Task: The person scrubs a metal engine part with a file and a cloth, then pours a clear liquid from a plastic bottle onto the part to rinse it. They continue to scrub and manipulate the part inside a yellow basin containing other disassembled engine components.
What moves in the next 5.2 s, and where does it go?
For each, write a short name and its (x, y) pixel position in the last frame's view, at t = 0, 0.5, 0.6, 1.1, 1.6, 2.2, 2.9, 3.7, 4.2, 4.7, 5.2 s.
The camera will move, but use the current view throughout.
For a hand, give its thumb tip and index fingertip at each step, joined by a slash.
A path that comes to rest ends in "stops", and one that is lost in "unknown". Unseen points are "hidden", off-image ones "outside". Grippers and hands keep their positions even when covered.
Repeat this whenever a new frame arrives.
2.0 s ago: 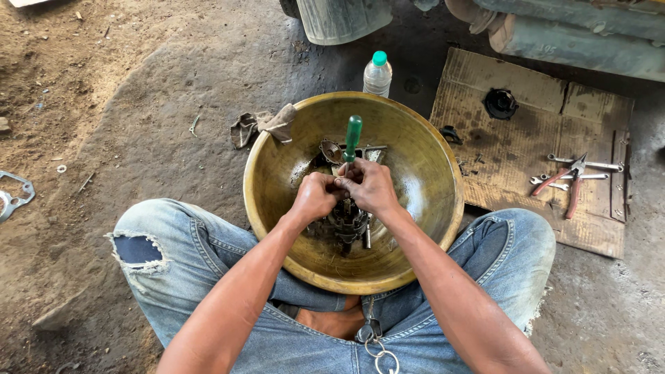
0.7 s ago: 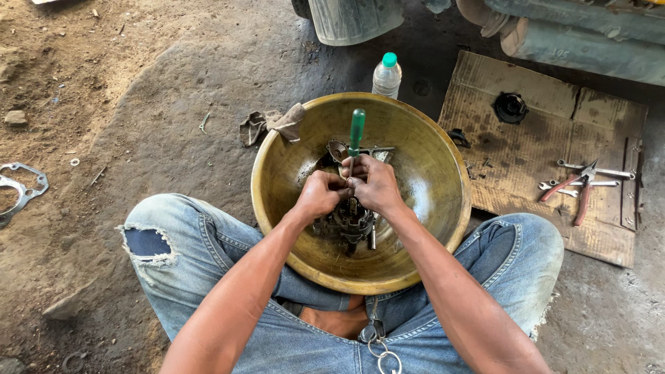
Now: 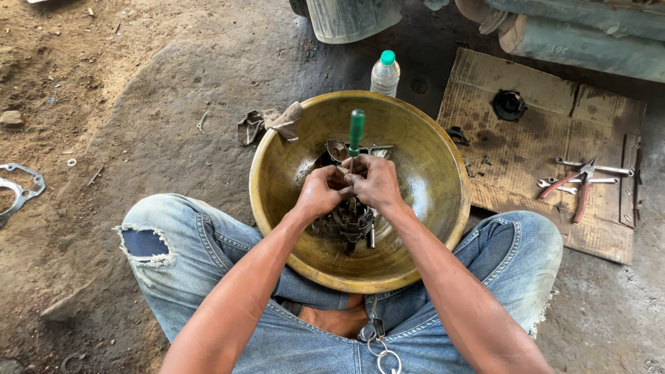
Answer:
green-handled screwdriver: (354, 145) (346, 145) (344, 147) (351, 145) (352, 143) (390, 169) stops
round metal carburetor body: (352, 218) (353, 219) (353, 218) (353, 219) (349, 214) (349, 214) (349, 214) (349, 214) (349, 214) (349, 214) (350, 205)
left hand: (355, 189)/(347, 184) (352, 191)/(351, 187) (351, 196)/(350, 191) (343, 202)/(349, 190) (338, 183)/(341, 170) (328, 166)/(332, 161) (327, 181)/(330, 169) (338, 182)/(339, 176) (340, 172)/(345, 172) (350, 199)/(332, 196) (360, 232)/(340, 188)
right hand: (349, 176)/(344, 164) (350, 177)/(343, 165) (350, 179)/(344, 166) (351, 174)/(350, 167) (357, 173)/(356, 164) (398, 189)/(399, 185) (349, 212)/(349, 192) (362, 175)/(360, 178) (363, 165)/(358, 174) (359, 193)/(365, 197) (358, 183)/(364, 191)

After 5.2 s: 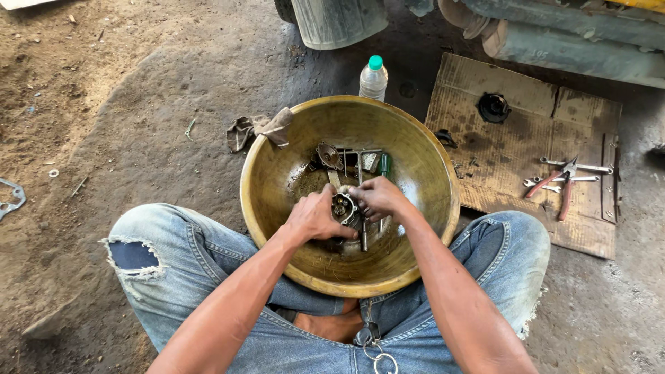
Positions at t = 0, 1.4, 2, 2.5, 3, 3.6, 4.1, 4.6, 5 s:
round metal carburetor body: (342, 210) (333, 181) (328, 187) (312, 194) stops
metal T-handle socket wrench: (362, 187) (362, 187) (362, 187) (347, 204) (360, 171) (351, 195) (349, 199) (358, 187) (351, 196)
left hand: (352, 236)/(332, 193) (304, 155)/(318, 171) (295, 164)/(298, 168) (283, 148)/(309, 162) (276, 151)/(300, 167) (274, 156)/(282, 180) (269, 159)/(283, 182) (272, 155)/(284, 179) (278, 151)/(281, 180)
right hand: (350, 188)/(355, 196) (349, 185)/(350, 190) (363, 215)/(367, 210) (351, 217)/(358, 218) (372, 189)/(370, 186) (394, 215)/(386, 200) (395, 214)/(388, 210) (402, 206)/(389, 197) (399, 212)/(383, 195)

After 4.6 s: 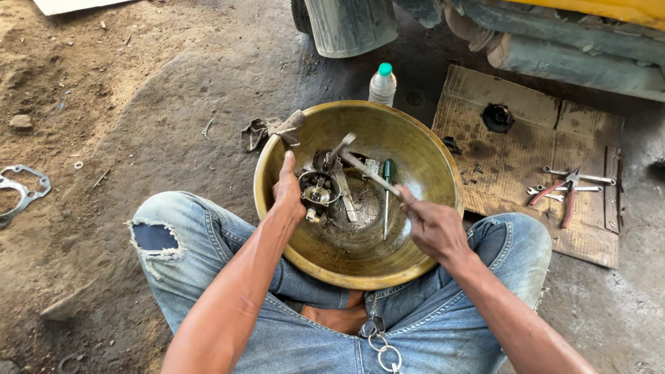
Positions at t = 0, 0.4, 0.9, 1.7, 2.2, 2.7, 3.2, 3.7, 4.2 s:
metal T-handle socket wrench: (374, 177) (367, 185) (388, 171) (373, 186) (379, 175) (367, 184) (368, 183) (372, 176) (377, 174)
left hand: (288, 152)/(297, 177) (293, 149)/(293, 178) (296, 149)/(290, 182) (300, 155)/(298, 180) (296, 151)/(301, 174) (306, 156)/(299, 172) (304, 150)/(310, 167) (303, 152)/(305, 170) (304, 153)/(312, 171)
right hand: (410, 205)/(398, 196) (408, 211)/(393, 194) (419, 204)/(406, 190) (421, 215)/(405, 205) (422, 209)/(402, 191) (409, 210)/(397, 196) (411, 211)/(396, 195) stops

